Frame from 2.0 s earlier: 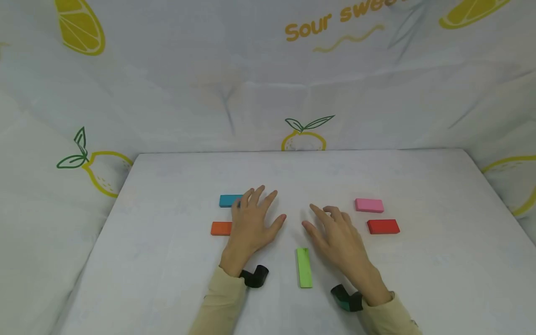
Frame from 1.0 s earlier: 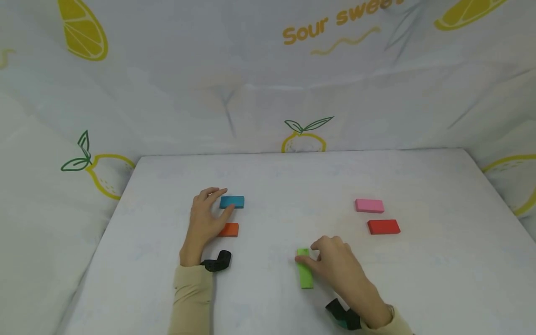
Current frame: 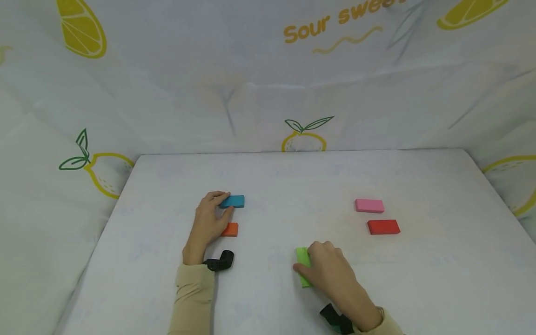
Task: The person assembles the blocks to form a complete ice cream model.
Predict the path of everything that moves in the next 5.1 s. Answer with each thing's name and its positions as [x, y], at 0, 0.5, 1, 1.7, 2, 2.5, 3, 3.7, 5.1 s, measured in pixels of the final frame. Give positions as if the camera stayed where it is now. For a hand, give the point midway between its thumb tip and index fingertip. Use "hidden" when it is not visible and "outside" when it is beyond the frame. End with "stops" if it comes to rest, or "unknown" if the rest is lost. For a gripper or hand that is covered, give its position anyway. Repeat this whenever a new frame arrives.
blue block: [232, 201] [235, 201] [257, 202] [272, 206] [284, 213] [292, 221] [295, 223] [297, 227] [296, 228]
long green block: [304, 266] [303, 262] [303, 259] [301, 258] [300, 256] stops
left hand: [237, 201] [239, 202] [262, 203] [278, 208] [290, 214] [298, 221] [300, 224] [300, 228] [301, 230]
right hand: [310, 271] [310, 267] [309, 261] [306, 259] [304, 259] [304, 259] [303, 259] [303, 258] [309, 237]

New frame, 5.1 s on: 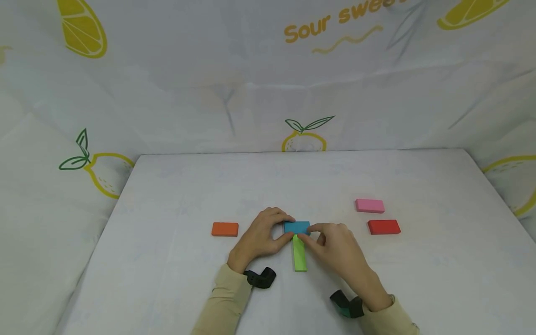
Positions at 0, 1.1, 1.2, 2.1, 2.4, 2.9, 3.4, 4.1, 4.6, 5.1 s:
orange block: [225, 229] [225, 229] [225, 229] [225, 229] [225, 229] [225, 230] [225, 229] [250, 217] [261, 214] [268, 215]
left hand: [301, 230] [301, 229] [300, 228] [235, 224] [226, 227] [223, 231] [222, 233] [250, 220] [261, 217] [268, 218]

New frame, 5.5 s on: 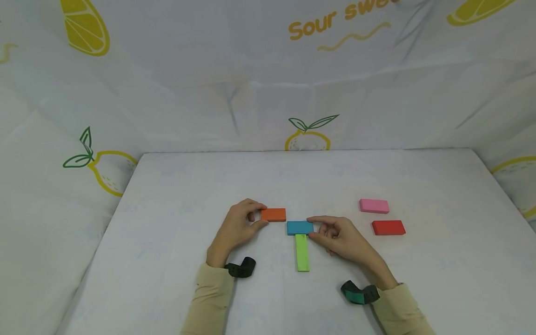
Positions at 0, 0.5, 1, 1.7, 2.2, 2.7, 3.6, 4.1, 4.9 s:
orange block: [273, 215] [276, 216] [278, 216] [279, 216] [281, 216] [285, 215] [289, 215] [292, 215] [297, 215]
left hand: [273, 218] [275, 218] [278, 219] [271, 217] [276, 217] [281, 217] [284, 218] [287, 217] [292, 217]

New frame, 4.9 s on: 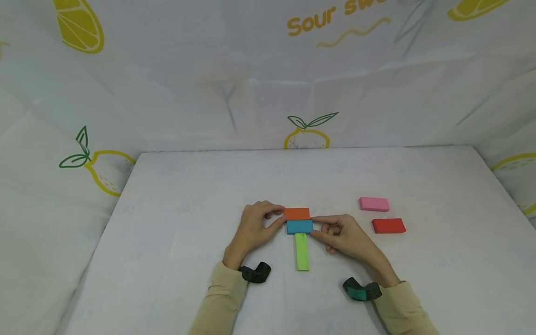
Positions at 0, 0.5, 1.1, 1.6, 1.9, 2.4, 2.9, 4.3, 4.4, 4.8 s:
right hand: [317, 231] [317, 231] [317, 230] [317, 231] [317, 231] [324, 232] [372, 224] [409, 227] stops

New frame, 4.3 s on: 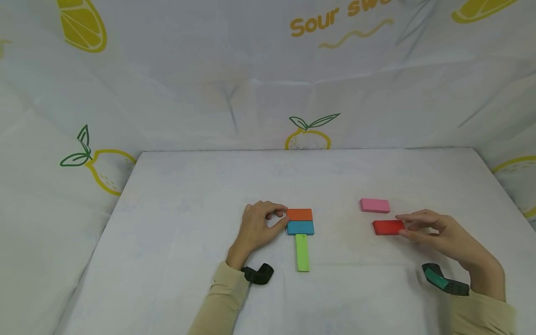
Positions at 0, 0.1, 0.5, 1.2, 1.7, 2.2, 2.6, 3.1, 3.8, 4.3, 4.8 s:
red block: [389, 227] [389, 227] [389, 227] [389, 227] [388, 224] [380, 213] [353, 202] [332, 195] [326, 199] [324, 201] [321, 202]
right hand: [410, 229] [409, 229] [407, 229] [401, 231] [401, 228] [393, 218] [363, 206] [341, 199] [335, 202] [333, 204] [329, 205]

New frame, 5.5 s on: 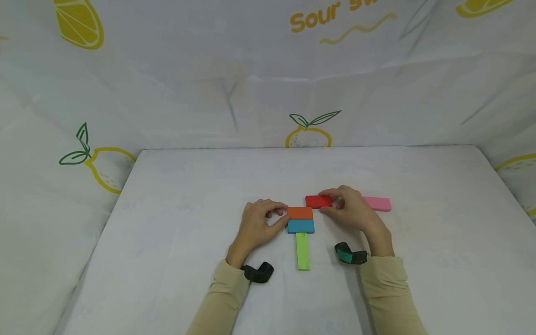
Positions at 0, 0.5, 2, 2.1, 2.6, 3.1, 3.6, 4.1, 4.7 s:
red block: [318, 201] [317, 201] [311, 201] [311, 201] [306, 201] [303, 201] stops

